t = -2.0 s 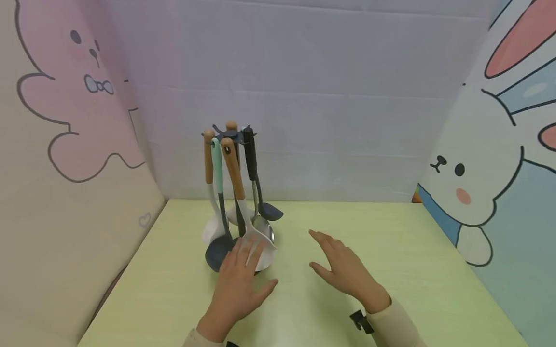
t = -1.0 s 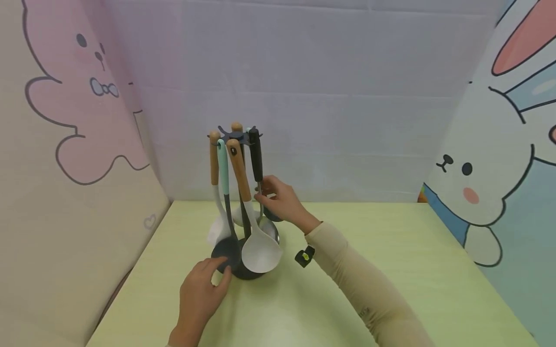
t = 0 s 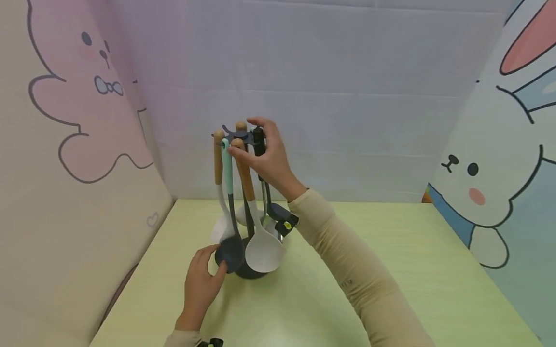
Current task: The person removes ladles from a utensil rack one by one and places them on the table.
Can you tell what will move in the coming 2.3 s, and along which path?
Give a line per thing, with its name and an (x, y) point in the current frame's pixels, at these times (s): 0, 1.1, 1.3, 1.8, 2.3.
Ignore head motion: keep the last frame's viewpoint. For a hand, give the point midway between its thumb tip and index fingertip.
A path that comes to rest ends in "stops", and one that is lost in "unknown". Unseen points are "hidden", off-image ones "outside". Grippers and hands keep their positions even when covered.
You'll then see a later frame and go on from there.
dark utensil rack with hooks: (248, 214) (248, 213) (250, 214) (257, 211) (268, 210)
white ladle with wooden handle: (220, 194) (220, 194) (224, 193) (237, 194) (248, 194)
dark ladle with mint handle: (232, 206) (232, 206) (236, 207) (249, 208) (260, 210)
white spouted ladle with wooden handle: (253, 209) (253, 209) (257, 211) (270, 211) (283, 214)
left hand: (219, 254) (223, 252) (224, 252) (236, 253) (244, 255)
right hand: (239, 134) (235, 143) (239, 144) (257, 144) (271, 146)

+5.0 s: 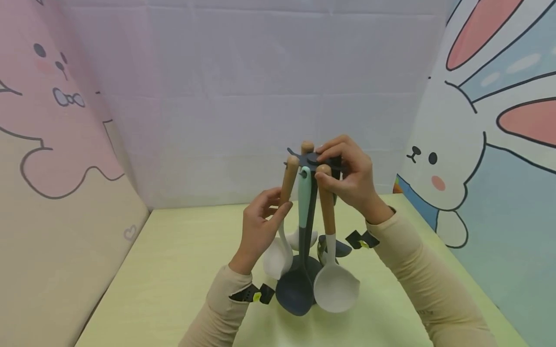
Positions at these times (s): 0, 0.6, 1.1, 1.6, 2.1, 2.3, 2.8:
white ladle with wooden handle: (281, 220) (280, 220) (278, 218) (278, 216) (260, 209) (248, 206) (226, 205)
left hand: (288, 199) (287, 200) (287, 198) (286, 196) (265, 188) (253, 186) (232, 183)

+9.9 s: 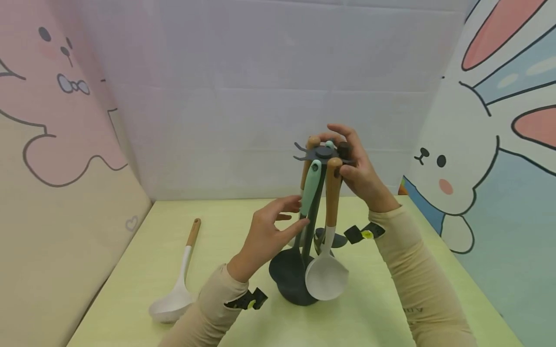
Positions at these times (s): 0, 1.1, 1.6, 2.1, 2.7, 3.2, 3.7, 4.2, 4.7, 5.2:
dark utensil rack with hooks: (311, 226) (312, 223) (310, 222) (320, 214) (320, 221) stops
dark ladle with mint handle: (301, 225) (300, 223) (295, 220) (295, 217) (292, 213) (292, 213) (290, 212) (283, 210) (272, 212) (250, 214)
white spouted ladle with wooden handle: (330, 231) (324, 237) (314, 236) (311, 235) stops
left hand: (304, 211) (304, 213) (300, 211) (298, 215) (294, 216) (293, 215) (291, 215) (285, 214) (274, 214) (253, 212)

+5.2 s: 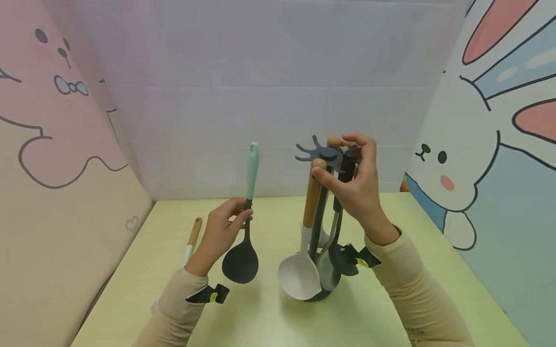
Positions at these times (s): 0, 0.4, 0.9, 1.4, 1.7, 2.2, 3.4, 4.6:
dark ladle with mint handle: (248, 213) (236, 222) (228, 231) (227, 242) (224, 250) (222, 256) (221, 263) (221, 267)
left hand: (251, 210) (239, 216) (230, 221) (227, 233) (227, 240) (224, 246) (223, 255) (222, 261)

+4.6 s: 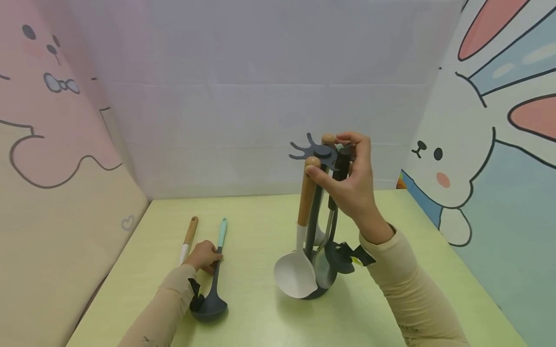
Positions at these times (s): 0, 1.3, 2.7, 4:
white spouted ladle with wooden handle: (301, 228) (301, 228) (301, 228) (297, 218)
left hand: (218, 261) (216, 259) (290, 219) (302, 219)
right hand: (324, 153) (327, 136) (330, 155) (331, 158)

